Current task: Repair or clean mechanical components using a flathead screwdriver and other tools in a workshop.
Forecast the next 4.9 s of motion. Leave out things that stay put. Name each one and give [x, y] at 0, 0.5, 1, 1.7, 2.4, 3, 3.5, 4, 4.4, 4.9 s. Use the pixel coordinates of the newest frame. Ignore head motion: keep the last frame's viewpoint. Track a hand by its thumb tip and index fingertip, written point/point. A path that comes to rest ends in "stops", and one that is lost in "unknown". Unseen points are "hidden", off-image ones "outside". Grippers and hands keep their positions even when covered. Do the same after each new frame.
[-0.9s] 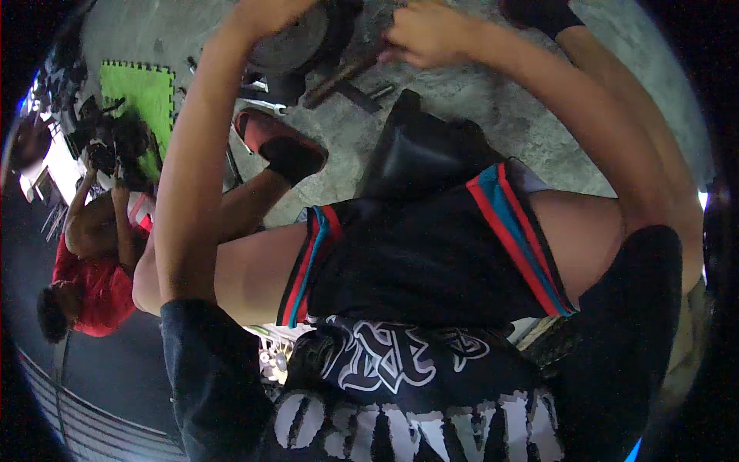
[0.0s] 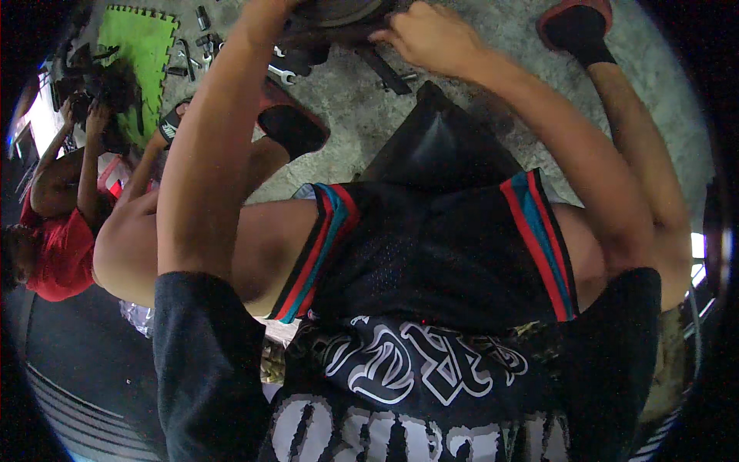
wooden-handled wire brush: [333, 37] [487, 42] [327, 54] [368, 31] [391, 33] [360, 38] [475, 43] [481, 55] [466, 6] outside
pump assembly with grey round pulley: [341, 12] [337, 18] [338, 14] [352, 0] outside outside outside outside outside outside
right hand: [381, 41]/[402, 34] [536, 40]/[534, 28] [369, 60]/[382, 44] [406, 34]/[427, 25] [418, 42]/[438, 33] [378, 44]/[415, 46] [497, 57]/[512, 58] [494, 68]/[502, 71] [474, 28]/[478, 7] [412, 3]/outside

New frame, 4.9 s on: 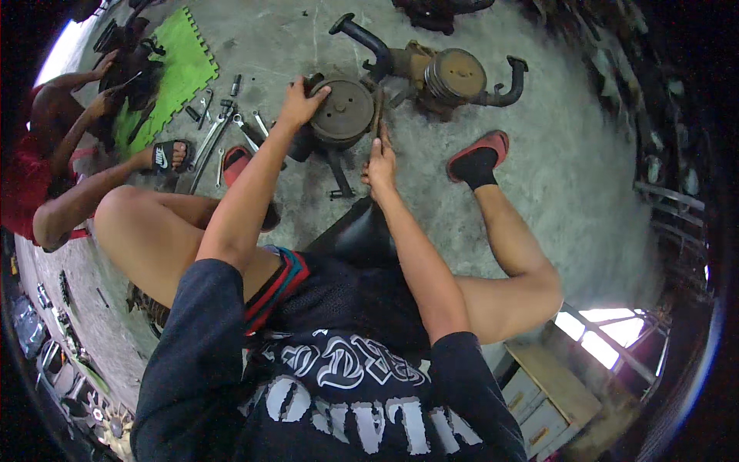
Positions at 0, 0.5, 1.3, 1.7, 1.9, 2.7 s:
wooden-handled wire brush: [380, 119] [376, 106] [380, 109] [388, 121] [383, 120] [338, 154]
left hand: [331, 88]/[311, 82] [324, 87]/[318, 83] [323, 88]/[319, 83] [324, 94]/[321, 83] [320, 95]/[322, 82] [294, 76]/[331, 83]
right hand: [377, 140]/[384, 127] [376, 126]/[380, 115] [379, 133]/[384, 116] [389, 150]/[396, 131] [387, 149]/[394, 122] [349, 185]/[347, 149]

